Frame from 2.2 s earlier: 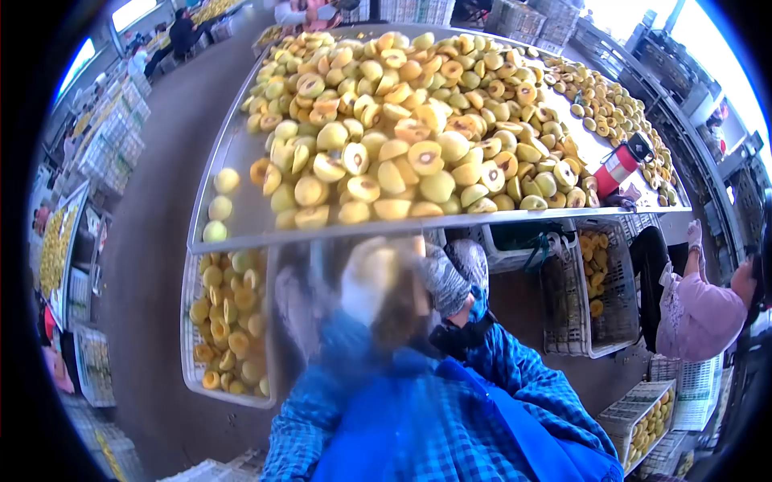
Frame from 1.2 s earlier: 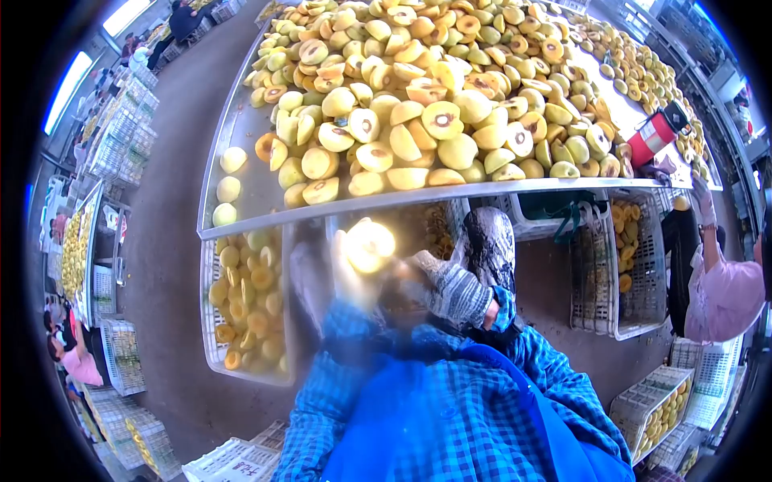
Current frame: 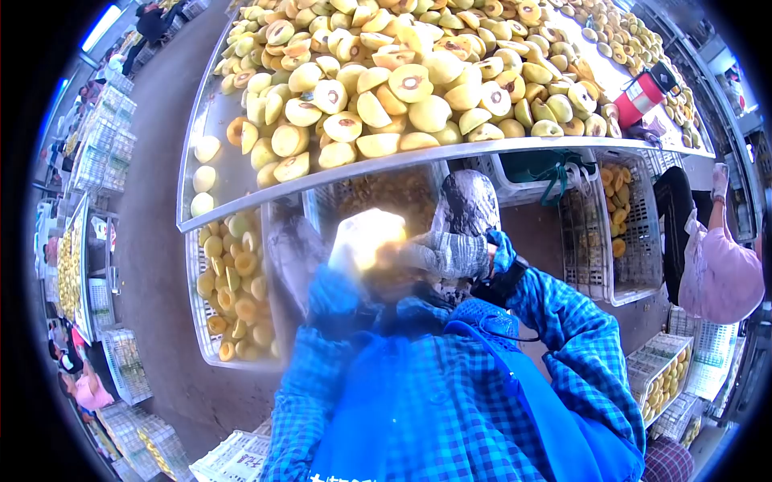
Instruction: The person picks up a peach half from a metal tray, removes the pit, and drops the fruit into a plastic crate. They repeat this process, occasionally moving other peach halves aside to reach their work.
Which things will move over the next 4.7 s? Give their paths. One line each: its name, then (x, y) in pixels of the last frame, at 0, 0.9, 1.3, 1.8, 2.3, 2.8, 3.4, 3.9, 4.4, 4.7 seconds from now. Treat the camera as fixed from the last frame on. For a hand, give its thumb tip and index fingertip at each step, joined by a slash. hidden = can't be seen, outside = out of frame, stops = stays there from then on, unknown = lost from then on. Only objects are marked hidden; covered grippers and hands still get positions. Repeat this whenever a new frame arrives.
small pitting knife: (396, 254) (383, 259) (380, 252) (428, 182) (431, 166) (378, 146) (402, 217) (394, 225) (386, 228) (396, 235)
yellow peach half: (379, 239) (275, 258) hidden hidden hidden hidden hidden hidden hidden hidden
yellow peach half: (378, 146) (378, 146) (378, 146) (378, 146) (372, 132) (366, 180) (380, 203) (386, 205) (384, 215) (391, 222)
left hand: (384, 229)/(394, 227) (265, 238)/(266, 233) (379, 159)/(371, 130) (366, 134)/(369, 126) (361, 124)/(353, 112) (342, 162)/(370, 154) (350, 187)/(381, 178) (360, 193)/(379, 180) (375, 200)/(377, 187) (377, 207)/(391, 199)
right hand: (404, 258)/(394, 267) (391, 270)/(387, 271) (389, 268)/(382, 266) (424, 193)/(411, 187) (421, 176)/(420, 163) (386, 178)/(378, 166) (402, 262)/(401, 217) (396, 253)/(391, 226) (392, 251)/(376, 242) (397, 236)/(389, 256)

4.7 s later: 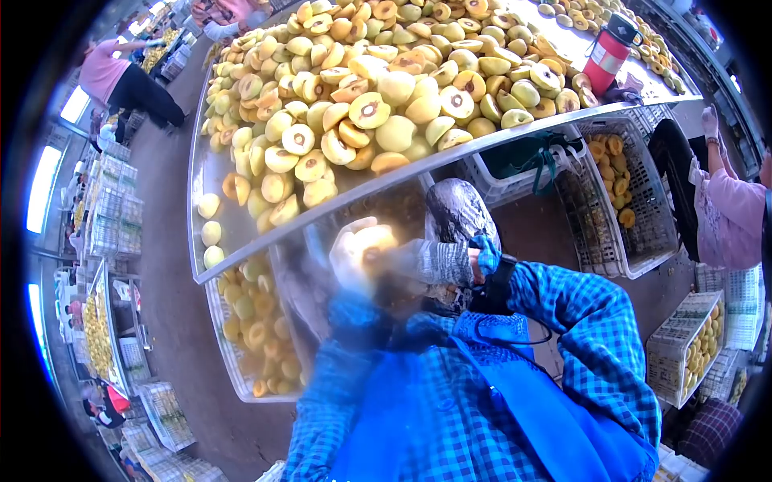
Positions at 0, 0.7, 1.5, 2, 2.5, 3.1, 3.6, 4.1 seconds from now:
small pitting knife: (380, 255) (389, 272) (395, 272) (374, 286) (391, 247) (361, 219) (345, 237) (360, 242)
yellow peach half: (375, 245) (378, 260) (250, 319) hidden hidden hidden hidden hidden
yellow peach half: (298, 139) (298, 139) (298, 139) (298, 139) (296, 139) (286, 209) (323, 236) (346, 240)
left hand: (355, 234)/(371, 223) (386, 259)/(391, 245) (223, 317)/(236, 298) (226, 303)/(224, 300) (303, 141)/(288, 123) (252, 199)/(287, 187) (296, 228)/(318, 217) (325, 230)/(337, 222)
right hand: (380, 257)/(379, 276) (397, 281)/(390, 291) (397, 269)/(405, 284) (399, 292)/(384, 289) (408, 251)/(403, 241) (371, 241)/(373, 230) (361, 255)/(349, 242) (374, 262)/(367, 248)

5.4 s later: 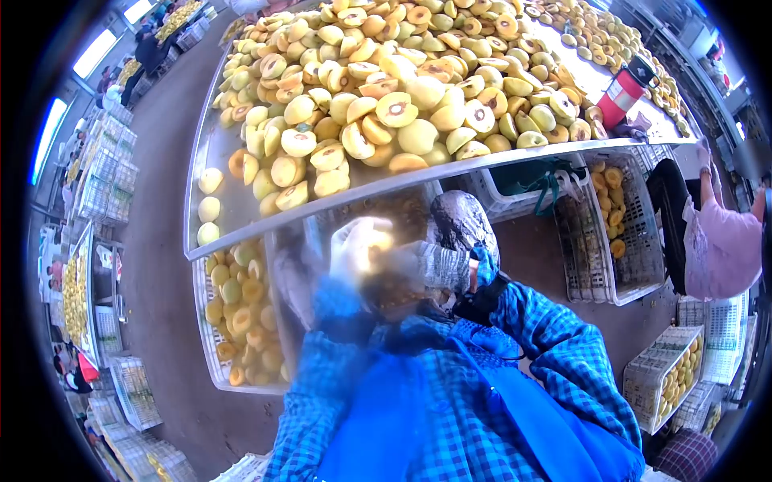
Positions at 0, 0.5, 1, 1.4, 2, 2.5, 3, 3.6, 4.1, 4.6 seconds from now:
small pitting knife: (385, 254) (400, 291) (343, 281) (367, 274) (398, 248) (335, 229) (341, 239) (359, 235) (364, 253) (379, 265)
yellow peach half: (378, 247) (369, 269) hidden hidden hidden hidden hidden hidden hidden hidden
yellow peach half: (267, 184) (267, 184) (267, 184) (267, 184) (238, 190) (315, 229) (329, 225) (344, 227) (348, 248) (359, 262)
left hand: (374, 224)/(380, 224) (384, 262)/(387, 258) (228, 273)/(230, 271) (245, 204)/(232, 193) (223, 182)/(226, 175) (274, 216)/(301, 202) (299, 220)/(308, 208) (315, 220)/(331, 204) (320, 232)/(347, 221) (356, 248)/(371, 245)
right hand: (387, 258)/(387, 275) (408, 279)/(400, 298) (348, 285)/(356, 298) (382, 286)/(373, 281) (406, 260)/(390, 249) (342, 253)/(334, 239) (355, 260)/(343, 244) (366, 260)/(357, 246) (381, 268)/(371, 253) (383, 280)/(390, 271)

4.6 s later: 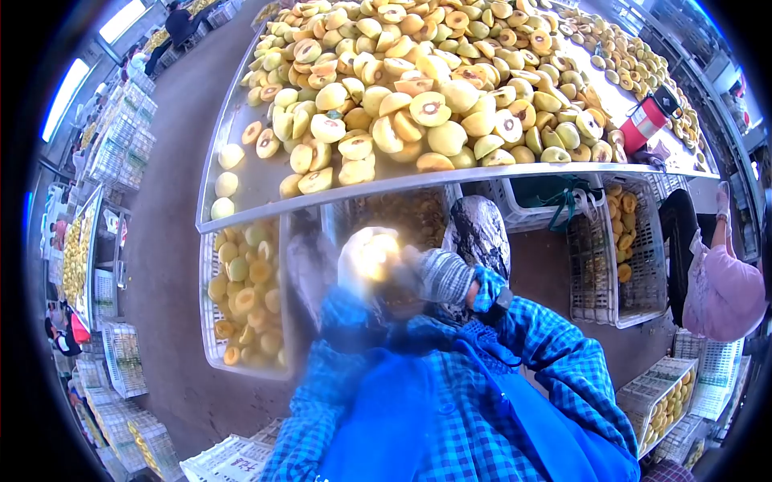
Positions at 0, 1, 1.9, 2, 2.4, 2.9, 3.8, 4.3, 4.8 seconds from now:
small pitting knife: (397, 259) (390, 285) (403, 278) (416, 264) (464, 239) (403, 211) (412, 234) (415, 267) (389, 266)
yellow peach half: (431, 108) (431, 108) (431, 108) (433, 102) (447, 70) (371, 202) (397, 232) (399, 241) hidden
left hand: (377, 239)/(392, 238) (336, 236)/(358, 231) (408, 114)/(407, 72) (453, 106)/(466, 66) (466, 80)/(461, 54) (338, 178)/(374, 177) (392, 200)/(411, 222) (408, 230)/(412, 225) (227, 238)/(238, 233)
right hand: (400, 275)/(407, 267) (395, 273)/(386, 296) (401, 284)/(406, 282) (419, 277)/(420, 274) (470, 259)/(466, 240) (410, 231)/(403, 219) (415, 246)/(419, 250) (418, 251)/(404, 263) (399, 269)/(398, 287)

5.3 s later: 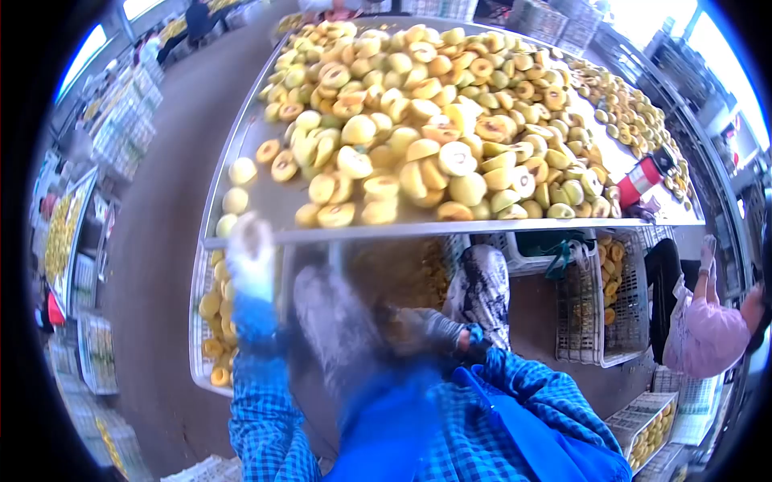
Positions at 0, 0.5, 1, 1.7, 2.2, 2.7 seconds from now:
small pitting knife: (393, 312) (458, 291) (486, 262) (424, 282) (431, 296) (431, 307)
yellow peach half: (457, 159) (465, 156) (460, 257) (409, 268) (422, 282) (433, 291)
left hand: (268, 228)/(256, 216) (458, 179)/(480, 152) (455, 269)/(454, 232) (386, 259)/(414, 254) (405, 264)/(430, 265) (428, 271)/(438, 275)
right hand: (397, 322)/(394, 324) (460, 296)/(452, 283) (487, 264)/(472, 252) (430, 303)/(426, 291) (433, 329)/(422, 296) (440, 320)/(427, 315)

